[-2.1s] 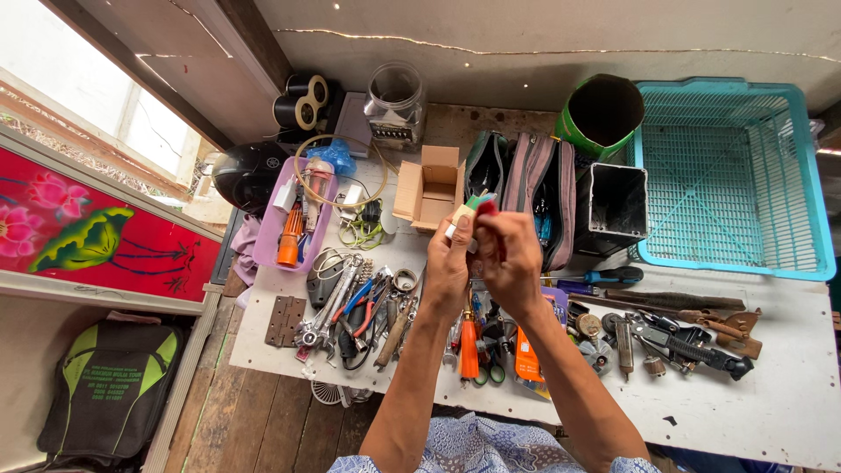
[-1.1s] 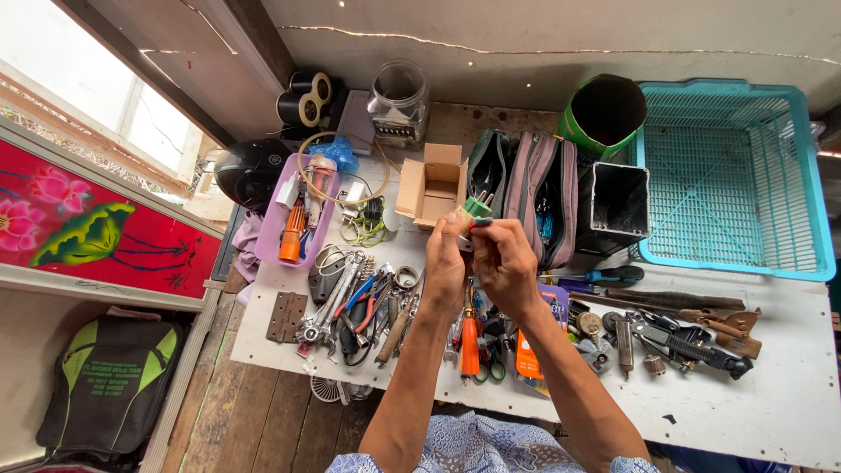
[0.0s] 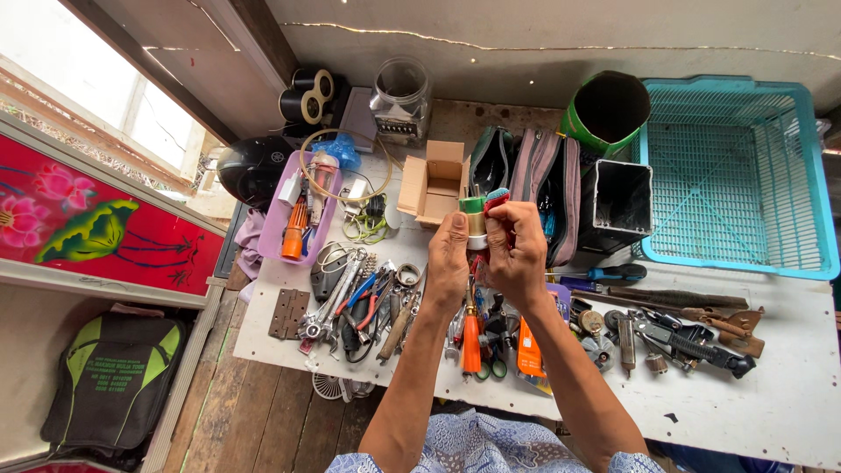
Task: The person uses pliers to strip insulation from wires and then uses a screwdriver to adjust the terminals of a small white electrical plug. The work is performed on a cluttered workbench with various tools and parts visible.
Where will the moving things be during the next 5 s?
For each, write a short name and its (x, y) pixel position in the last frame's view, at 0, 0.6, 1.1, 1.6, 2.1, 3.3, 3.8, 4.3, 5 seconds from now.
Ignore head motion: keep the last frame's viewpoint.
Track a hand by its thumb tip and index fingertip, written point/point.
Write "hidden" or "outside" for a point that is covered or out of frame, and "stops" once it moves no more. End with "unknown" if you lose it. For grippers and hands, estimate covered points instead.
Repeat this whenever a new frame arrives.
white plug adapter: (477, 242) (473, 245) hidden hidden hidden hidden (459, 235) (466, 237) (476, 244)
red patterned cloth: (494, 210) (490, 217) (486, 227) (490, 230) (480, 253) (493, 210) (480, 262) (484, 268) (487, 272)
left hand: (457, 214)/(481, 225) (464, 214)/(483, 221) (454, 218)/(472, 220) (458, 221)/(481, 226) (461, 221)/(480, 219) (465, 224)/(469, 192) (485, 237)/(471, 205) (482, 245)/(468, 205) (462, 257)/(469, 209)
right hand: (489, 220)/(497, 216) (490, 222)/(492, 218) (482, 229)/(484, 223) (487, 227)/(488, 221) (488, 234)/(487, 230) (489, 222)/(494, 216) (481, 228)/(483, 217) (485, 221)/(484, 210) (483, 224)/(479, 217)

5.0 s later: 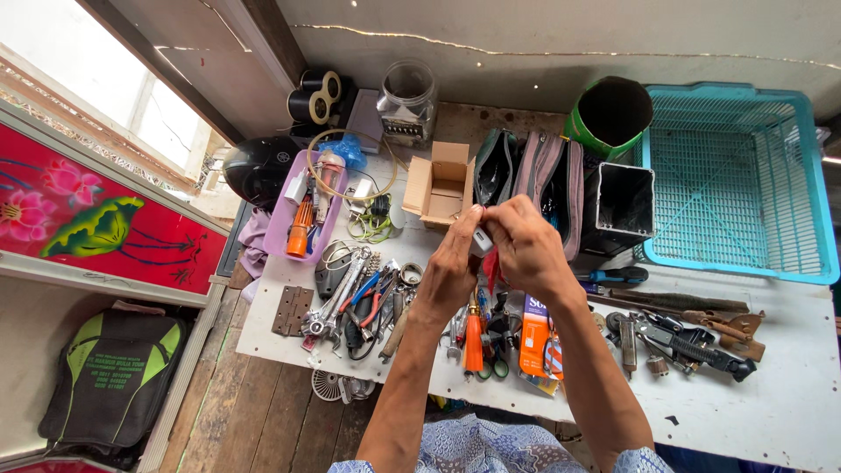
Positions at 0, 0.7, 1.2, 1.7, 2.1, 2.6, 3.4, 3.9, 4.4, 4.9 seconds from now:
white plug adapter: (481, 240) (475, 222) (504, 226) (526, 208) (526, 198) (524, 197) (477, 220) (475, 223) (473, 231) (476, 232)
green and beige plug: (489, 215) (498, 211) (552, 219) (564, 199) (556, 197) (555, 203) (551, 217) stops
red patterned cloth: (491, 268) (494, 276) (529, 254) (537, 259) (534, 255) (542, 239) (497, 254) (485, 268) stops
left hand: (466, 254)/(474, 205) (494, 228)/(479, 206) (519, 226)/(507, 216) (537, 209)/(525, 191) (534, 197)/(528, 185) (518, 188)/(528, 177) (455, 214)/(481, 194) (456, 222)/(482, 202) (450, 225)/(477, 201) (455, 225)/(489, 209)
right hand: (488, 220)/(484, 213) (510, 211)/(488, 224) (563, 210)/(536, 226) (550, 199)/(572, 206) (549, 200)/(566, 202) (564, 193)/(565, 182) (498, 236)/(501, 226) (488, 239)/(494, 230) (490, 238)/(499, 231) (502, 231)/(507, 229)

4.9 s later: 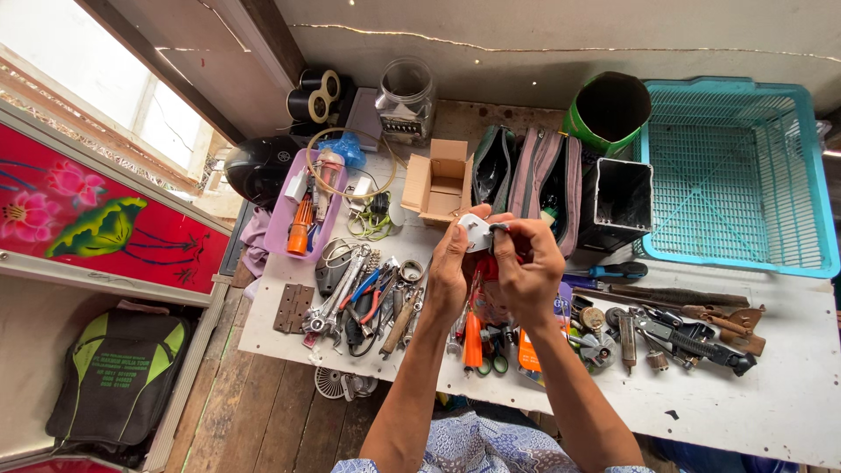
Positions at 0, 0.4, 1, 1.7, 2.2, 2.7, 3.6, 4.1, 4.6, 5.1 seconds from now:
white plug adapter: (474, 233) (476, 232) (484, 238) (487, 233) (485, 216) (490, 215) (507, 223) (503, 218) (494, 219) (492, 218)
red patterned cloth: (488, 273) (493, 272) (493, 276) (493, 276) (489, 256) (497, 256) (514, 266) (507, 265) stops
left hand: (453, 225)/(487, 210) (456, 223)/(488, 212) (470, 229)/(499, 215) (476, 224)/(492, 204) (473, 213)/(485, 183) (479, 221)/(489, 203) (518, 238)/(509, 202) (489, 214)/(509, 196) (502, 227)/(500, 193) (504, 236)/(491, 186)
right hand: (500, 231)/(505, 229) (494, 230)/(495, 221) (497, 227)/(496, 220) (501, 223)/(504, 208) (504, 207)/(501, 196) (512, 205)/(510, 196) (533, 212)/(532, 205) (512, 223)/(517, 212) (518, 216)/(521, 206) (510, 222)/(513, 211)

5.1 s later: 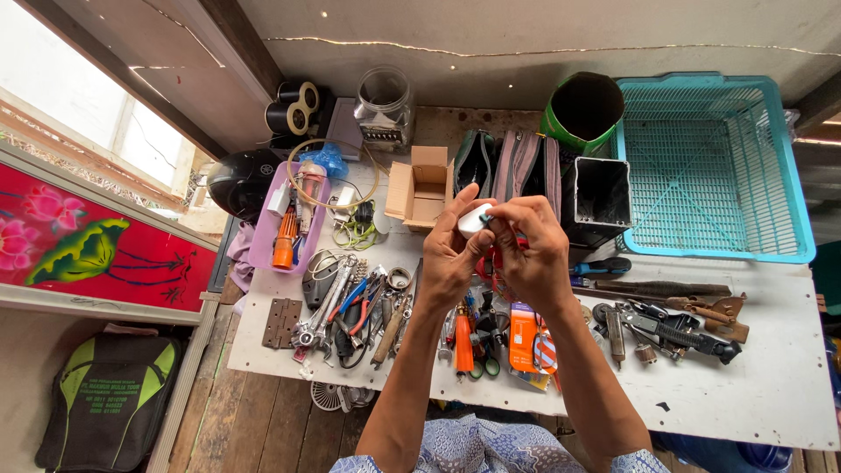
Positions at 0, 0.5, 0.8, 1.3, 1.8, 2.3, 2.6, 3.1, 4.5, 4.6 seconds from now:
white plug adapter: (474, 219) (480, 229) (478, 234) (484, 237) (473, 230) (471, 221) stops
left hand: (487, 236)/(471, 188) (498, 251)/(481, 198) (499, 254)/(479, 194) (502, 259)/(487, 201) (493, 253)/(481, 198) (470, 240)/(476, 201) (464, 229)/(475, 196) (454, 223)/(469, 198) (469, 225)/(466, 194) (456, 224)/(463, 199)

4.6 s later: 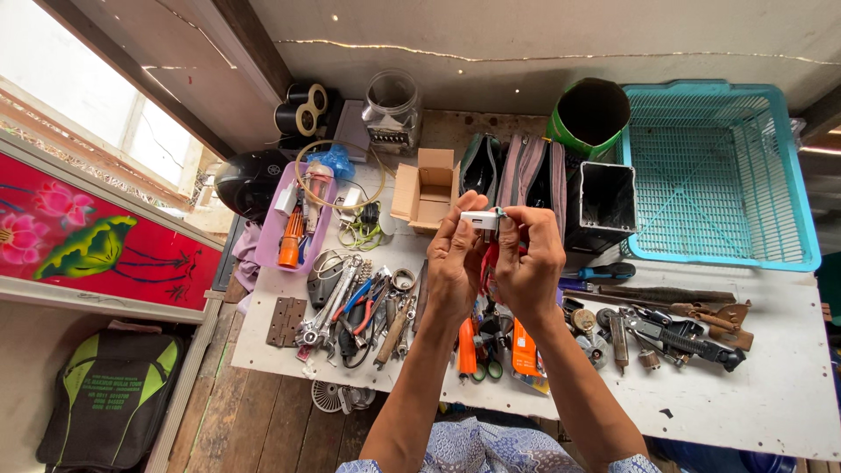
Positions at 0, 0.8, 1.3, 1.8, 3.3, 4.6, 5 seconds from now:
red patterned cloth: (489, 265) (483, 273) (486, 264) (476, 269) (477, 252) (482, 268) (477, 274)
right hand: (503, 217)/(508, 216) (484, 225)/(490, 217) (499, 219)/(504, 218) (482, 232)/(490, 224) (488, 226)/(493, 220) (492, 218)/(496, 212) (480, 226)/(486, 217)

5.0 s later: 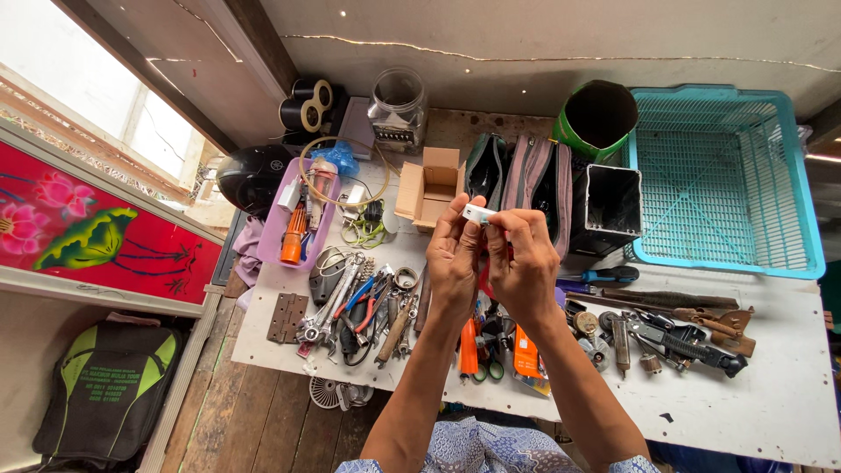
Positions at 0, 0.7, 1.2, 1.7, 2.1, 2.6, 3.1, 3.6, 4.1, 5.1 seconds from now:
white plug adapter: (478, 214) (482, 217) (479, 219) (470, 227) (478, 230) (474, 227) (469, 227) (469, 231) (468, 236) (470, 249)
red patterned cloth: (485, 273) (492, 271) (494, 281) (491, 276) (493, 278) (485, 269) (478, 274) (488, 279) (486, 281) (498, 284)
left hand: (472, 225)/(467, 198) (480, 228)/(470, 194) (479, 228)/(481, 200) (466, 234)/(478, 204) (457, 222)/(474, 199) (461, 227)/(470, 199) (443, 222)/(464, 197) (442, 218)/(477, 202) (436, 218)/(476, 211) (443, 219)/(485, 245)
right hand: (489, 225)/(495, 217) (498, 218)/(502, 211) (488, 216)/(492, 208) (484, 233)/(485, 225) (484, 239)/(485, 229) (488, 232)/(492, 225) (481, 241)/(486, 233) (485, 231)/(489, 226) (483, 233)/(488, 226) (484, 245)/(479, 234)

